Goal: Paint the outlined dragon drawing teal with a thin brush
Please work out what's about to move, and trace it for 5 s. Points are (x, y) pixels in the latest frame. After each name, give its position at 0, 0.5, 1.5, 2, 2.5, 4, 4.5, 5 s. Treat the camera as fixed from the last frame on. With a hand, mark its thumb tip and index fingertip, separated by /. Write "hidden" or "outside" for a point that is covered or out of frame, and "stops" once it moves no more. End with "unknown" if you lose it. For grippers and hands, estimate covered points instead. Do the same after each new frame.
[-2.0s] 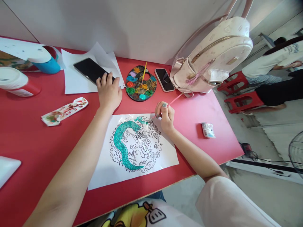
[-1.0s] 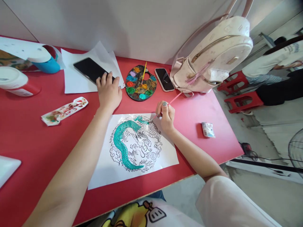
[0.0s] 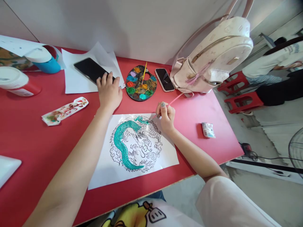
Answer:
right hand: (164, 102)/(159, 116) (163, 102)/(159, 116) (160, 101)/(157, 116) (156, 102)/(154, 115) (161, 100)/(157, 114) (159, 102)/(155, 116) (163, 101)/(157, 115) (159, 101)/(153, 115)

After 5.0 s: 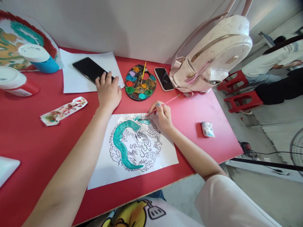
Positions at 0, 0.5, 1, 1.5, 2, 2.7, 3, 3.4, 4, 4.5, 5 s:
right hand: (159, 101)/(153, 115) (157, 102)/(151, 115) (161, 101)/(155, 115) (164, 100)/(158, 115) (164, 98)/(155, 109) (159, 96)/(152, 100) (162, 96)/(155, 100) (169, 93)/(161, 107) (157, 101)/(156, 116) (154, 103)/(154, 117) (154, 104)/(154, 118)

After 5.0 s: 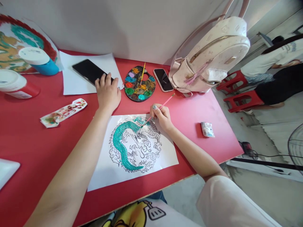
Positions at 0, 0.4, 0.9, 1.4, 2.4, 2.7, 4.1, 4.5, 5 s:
right hand: (153, 105)/(154, 119) (158, 102)/(156, 116) (153, 106)/(153, 120) (153, 106)/(153, 119) (152, 105)/(152, 118) (152, 106)/(152, 118) (156, 104)/(155, 116) stops

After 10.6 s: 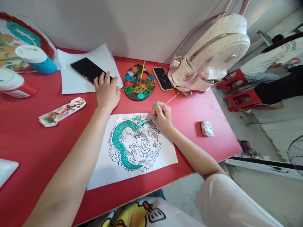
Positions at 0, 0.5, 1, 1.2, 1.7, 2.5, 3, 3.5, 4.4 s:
thin pink paintbrush: (160, 108) (160, 109) (158, 109) (158, 109) (158, 111) (161, 102) stops
right hand: (155, 102)/(154, 116) (155, 103)/(154, 117) (153, 104)/(153, 117) (153, 104)/(152, 117) (153, 105)/(154, 118) (157, 96)/(151, 102) (158, 95)/(151, 99) (158, 93)/(151, 99) (156, 95)/(148, 99)

